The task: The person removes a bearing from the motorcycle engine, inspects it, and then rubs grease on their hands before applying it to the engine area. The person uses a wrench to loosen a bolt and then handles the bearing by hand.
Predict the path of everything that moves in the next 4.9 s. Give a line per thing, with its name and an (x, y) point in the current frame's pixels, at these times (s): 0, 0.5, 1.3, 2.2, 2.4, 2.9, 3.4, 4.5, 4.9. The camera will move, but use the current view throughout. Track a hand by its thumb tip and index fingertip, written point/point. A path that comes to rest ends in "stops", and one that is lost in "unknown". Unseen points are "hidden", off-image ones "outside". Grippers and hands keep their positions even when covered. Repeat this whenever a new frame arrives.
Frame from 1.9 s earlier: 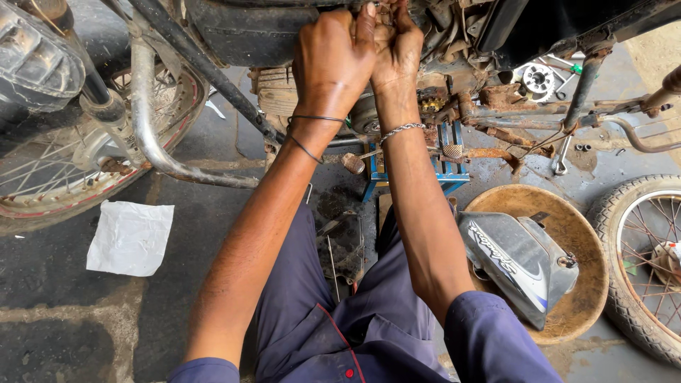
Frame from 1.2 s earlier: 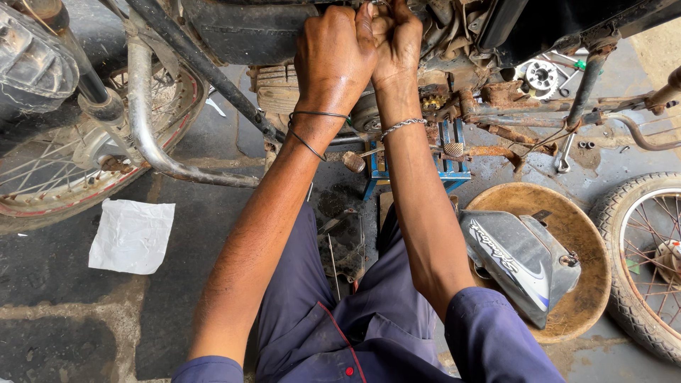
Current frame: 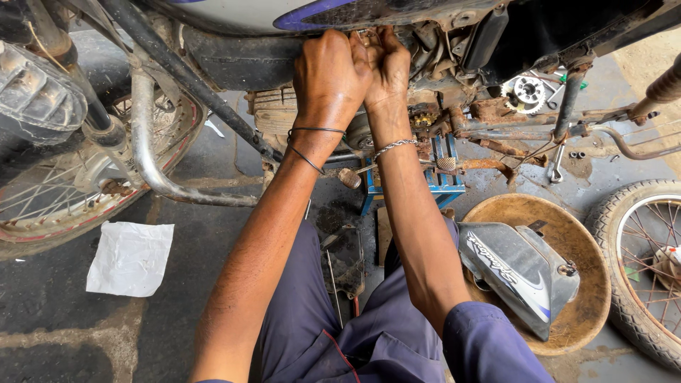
left hand: (358, 39)/(347, 58) (334, 50)/(358, 66) (347, 151)/(380, 136) (339, 191)/(344, 199) (393, 234)/(368, 216) (384, 222)/(384, 224) (388, 248)/(398, 231) (405, 296)/(424, 265) (388, 249)/(398, 238)
right hand: (392, 9)/(376, 4) (392, 22)/(380, 21) (390, 117)/(375, 152) (316, 202)/(328, 204) (308, 195)/(313, 195) (311, 205)/(314, 206) (319, 213)/(320, 212) (296, 203)/(311, 212) (308, 195)/(317, 203)

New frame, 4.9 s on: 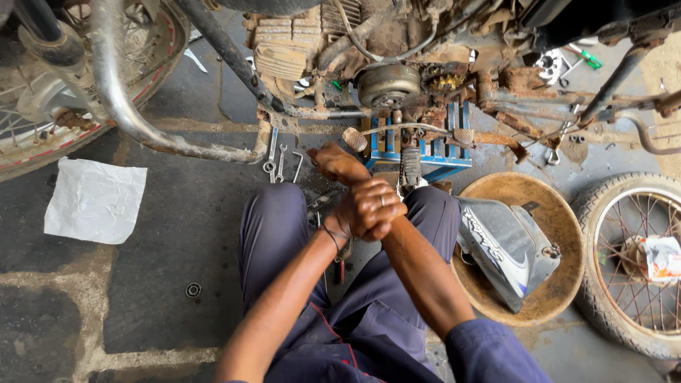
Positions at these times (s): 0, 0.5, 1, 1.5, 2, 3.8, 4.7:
left hand: (392, 223)/(401, 210) (432, 239)/(416, 232) (421, 290)/(444, 261) (361, 203)/(386, 189) (364, 220)/(388, 203) (391, 169)/(388, 144) (409, 124)/(418, 135)
right hand: (303, 152)/(314, 163) (315, 177)/(320, 178) (298, 140)/(307, 155) (338, 105)/(346, 120) (346, 111)/(347, 116) (343, 159)/(344, 164) (291, 266)/(280, 223)

